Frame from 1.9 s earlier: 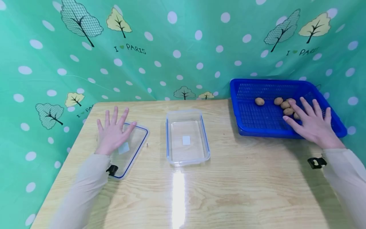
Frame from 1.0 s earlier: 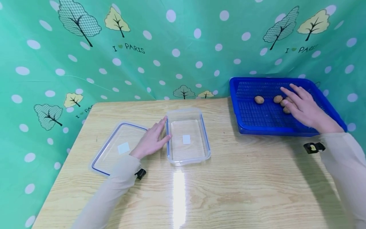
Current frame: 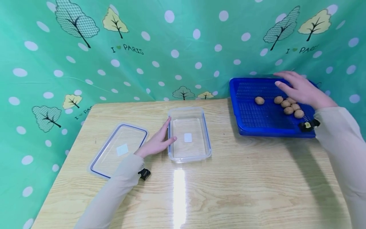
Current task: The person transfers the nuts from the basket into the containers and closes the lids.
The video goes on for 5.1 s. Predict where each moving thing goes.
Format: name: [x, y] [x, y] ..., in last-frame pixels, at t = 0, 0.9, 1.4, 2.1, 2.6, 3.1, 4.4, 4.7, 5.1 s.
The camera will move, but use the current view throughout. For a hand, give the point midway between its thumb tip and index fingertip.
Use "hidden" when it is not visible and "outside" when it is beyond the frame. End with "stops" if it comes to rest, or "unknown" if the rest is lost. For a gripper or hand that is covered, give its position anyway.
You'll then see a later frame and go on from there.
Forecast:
brown walnut: [260, 101] [260, 101] [258, 101] [255, 103] [255, 97] [252, 93] [232, 95] [223, 95] [209, 97]
right hand: [276, 77] [261, 93] [258, 100] [255, 102] [255, 96] [253, 90] [232, 91] [223, 92] [208, 95]

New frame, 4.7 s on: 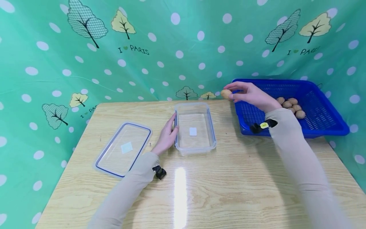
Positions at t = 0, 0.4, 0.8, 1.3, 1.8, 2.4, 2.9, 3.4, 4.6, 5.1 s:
brown walnut: [226, 94] [213, 96] [201, 102] [191, 105] [187, 110] [187, 112] stops
right hand: [226, 92] [211, 94] [199, 100] [189, 104] [185, 108] [185, 111] [189, 110] [188, 106] [210, 101] [229, 95]

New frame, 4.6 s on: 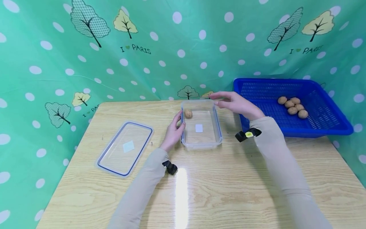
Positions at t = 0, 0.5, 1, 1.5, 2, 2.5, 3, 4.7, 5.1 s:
brown walnut: [292, 111] [292, 111] [292, 111] [292, 111] [292, 111] [292, 111] [292, 111] hidden [267, 109]
right hand: [212, 100] [230, 94] [246, 89] [258, 84] [268, 83] [276, 84] [280, 88] unknown

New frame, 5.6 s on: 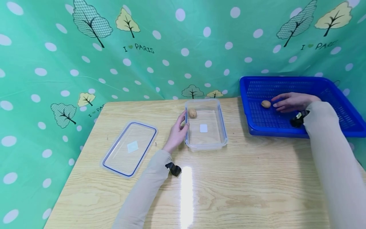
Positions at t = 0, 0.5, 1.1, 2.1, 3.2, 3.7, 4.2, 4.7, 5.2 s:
brown walnut: [266, 104] [262, 107] [260, 101] [253, 92] [225, 97] [212, 104] [202, 106] [194, 112] [193, 120]
right hand: [273, 103] [262, 106] [260, 99] [252, 90] [224, 94] [210, 102] [200, 105] [191, 111] [193, 115]

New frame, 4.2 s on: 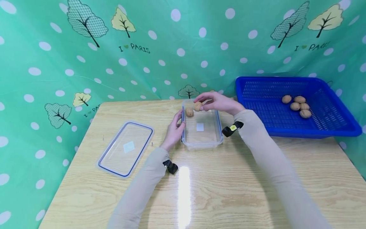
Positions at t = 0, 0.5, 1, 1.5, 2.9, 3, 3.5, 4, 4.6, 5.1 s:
brown walnut: [198, 106] [190, 112] [189, 120] stops
right hand: [195, 105] [187, 111] [189, 115] [189, 112] [229, 92] [233, 91] [250, 90] [267, 89] [279, 89] [287, 92]

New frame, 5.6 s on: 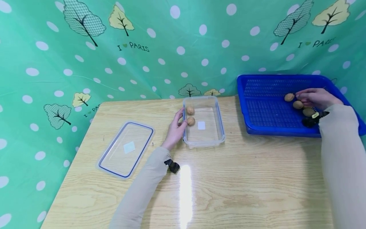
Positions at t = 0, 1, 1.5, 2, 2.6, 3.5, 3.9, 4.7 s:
brown walnut: [298, 104] [288, 104] [283, 103] [276, 99] [273, 95] [265, 98] [258, 100] [238, 99]

